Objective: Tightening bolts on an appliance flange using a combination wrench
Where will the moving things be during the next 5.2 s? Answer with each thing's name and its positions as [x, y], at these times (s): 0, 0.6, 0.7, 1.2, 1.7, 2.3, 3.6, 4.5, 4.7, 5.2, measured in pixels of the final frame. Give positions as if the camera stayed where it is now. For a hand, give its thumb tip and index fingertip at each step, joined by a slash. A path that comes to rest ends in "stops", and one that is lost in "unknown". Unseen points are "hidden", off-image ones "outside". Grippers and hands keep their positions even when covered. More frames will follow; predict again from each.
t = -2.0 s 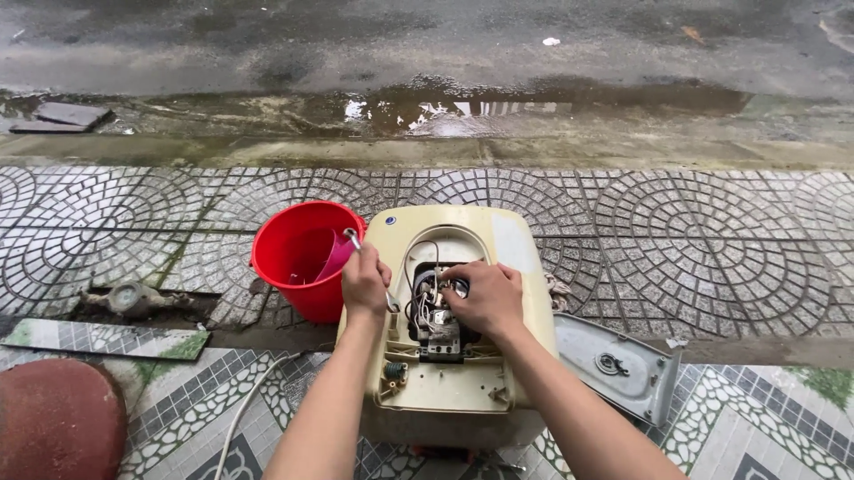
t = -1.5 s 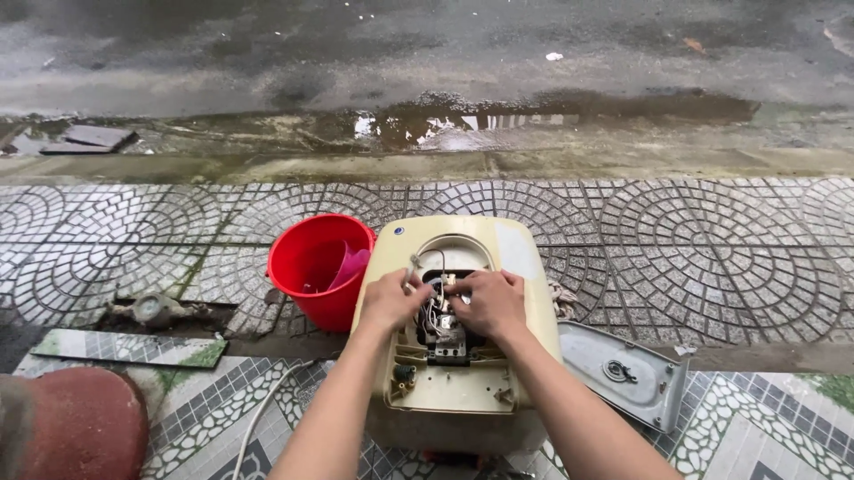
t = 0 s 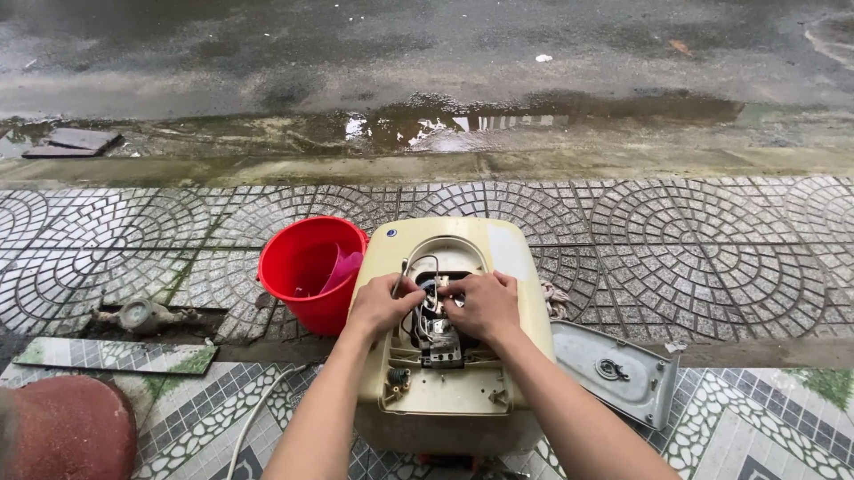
right hand: [445, 299]/[439, 294] [432, 306]/[436, 293] [432, 310]/[435, 294] [432, 313]/[436, 298] stops

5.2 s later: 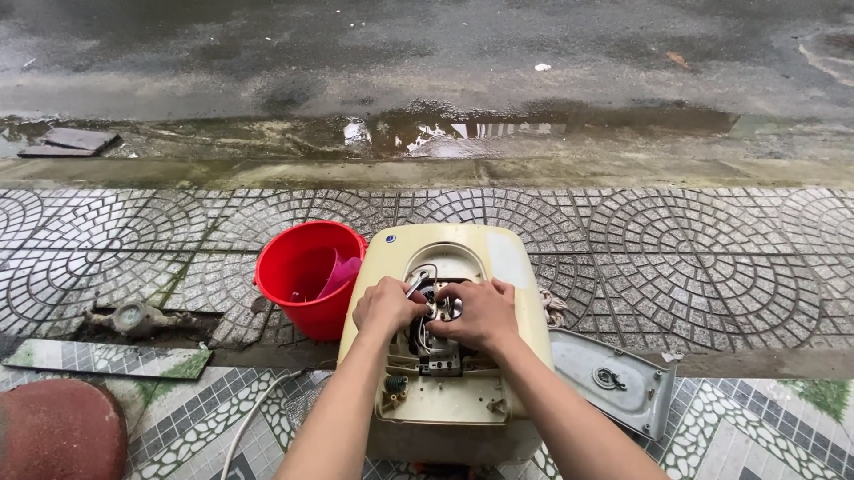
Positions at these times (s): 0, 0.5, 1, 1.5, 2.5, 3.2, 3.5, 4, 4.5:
left hand: [425, 310]/[423, 300] [427, 306]/[424, 310] [423, 308]/[421, 310] [423, 314]/[420, 299] [418, 308]/[420, 299] [415, 308]/[421, 304] [419, 308]/[424, 306] [416, 310]/[419, 316] [426, 307]/[417, 316]

